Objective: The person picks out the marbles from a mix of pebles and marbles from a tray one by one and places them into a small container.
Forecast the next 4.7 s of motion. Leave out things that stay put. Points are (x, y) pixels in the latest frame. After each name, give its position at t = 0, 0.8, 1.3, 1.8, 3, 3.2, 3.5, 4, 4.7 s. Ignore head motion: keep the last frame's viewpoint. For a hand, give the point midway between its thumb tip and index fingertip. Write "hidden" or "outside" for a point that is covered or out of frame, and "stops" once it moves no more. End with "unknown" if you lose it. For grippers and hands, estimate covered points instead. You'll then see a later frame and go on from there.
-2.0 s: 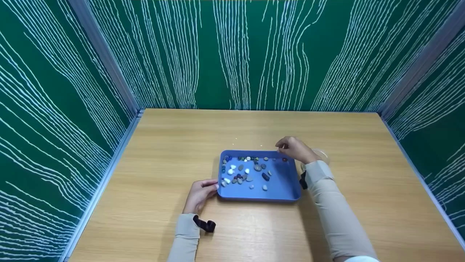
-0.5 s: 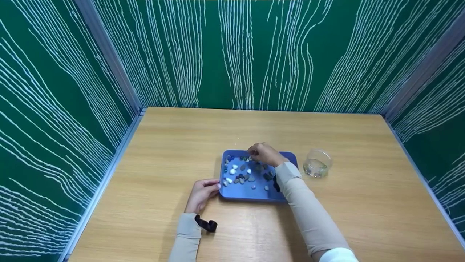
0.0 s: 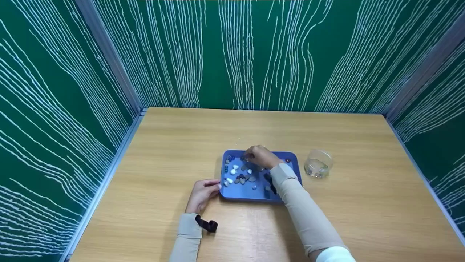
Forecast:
green glass marble: (242, 159) hidden hidden hidden (254, 157) (256, 156) (261, 155) (270, 153) (287, 153)
right hand: (255, 156) (254, 158) (254, 160) (255, 161) (263, 156) (266, 155) (269, 154) (279, 153) (296, 152)

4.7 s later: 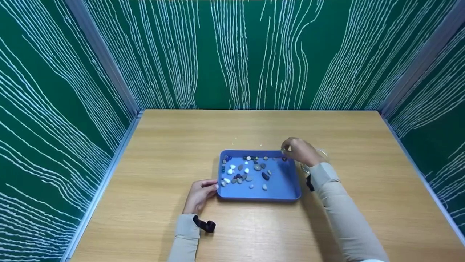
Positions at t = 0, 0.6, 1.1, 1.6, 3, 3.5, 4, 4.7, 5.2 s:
green glass marble: (283, 151) (298, 151) (307, 152) (311, 154) hidden hidden hidden hidden hidden
right hand: (292, 150) (307, 150) (316, 151) (319, 152) (321, 151) (316, 150) (307, 147) (291, 146) (278, 147)

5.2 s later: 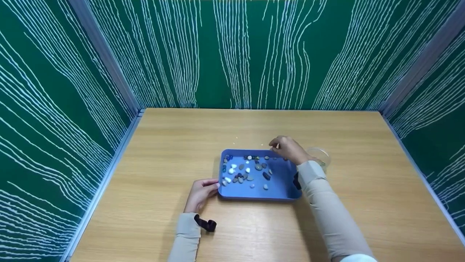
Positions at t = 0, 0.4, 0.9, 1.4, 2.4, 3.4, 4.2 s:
right hand: (279, 146) (271, 148) (263, 151) (258, 153) (254, 158) (255, 162) (262, 159)

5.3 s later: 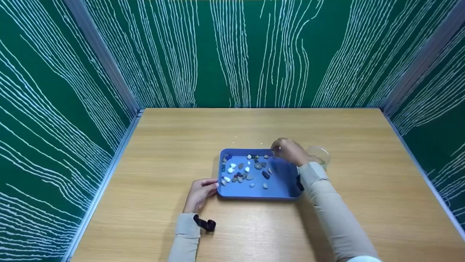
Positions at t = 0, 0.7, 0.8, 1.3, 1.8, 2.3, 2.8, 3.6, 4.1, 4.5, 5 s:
dark green glass marble: (273, 150) (289, 149) (292, 148) (304, 150) (311, 150) (313, 152) hidden hidden hidden hidden hidden
right hand: (283, 150) (297, 148) (300, 148) (312, 148) (319, 149) (321, 150) (322, 150) (312, 147) (299, 146) (285, 147) (269, 149)

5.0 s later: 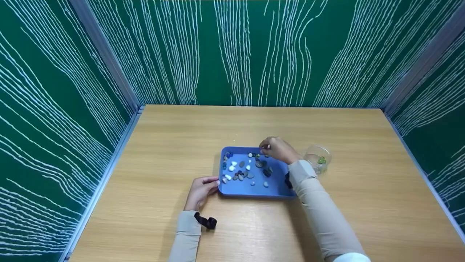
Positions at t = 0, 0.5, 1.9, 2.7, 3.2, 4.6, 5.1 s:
teal glass marble: (225, 167) (225, 167) hidden hidden hidden (249, 155) (260, 153)
right hand: (270, 148) (256, 152) (236, 163) (233, 168) (234, 167) (256, 155) (268, 152)

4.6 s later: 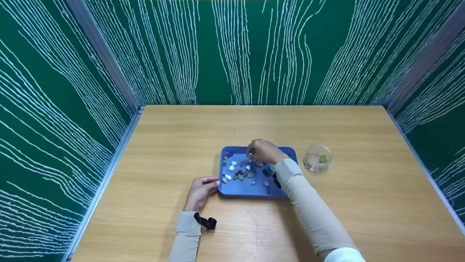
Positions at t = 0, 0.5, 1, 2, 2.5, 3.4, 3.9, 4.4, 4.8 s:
teal glass marble: (248, 155) (260, 153) (272, 151) (297, 149) (306, 150) (315, 150) hidden hidden hidden
right hand: (256, 155) (268, 151) (280, 149) (307, 148) (315, 149) (323, 149) (324, 149) (322, 148) (318, 146)

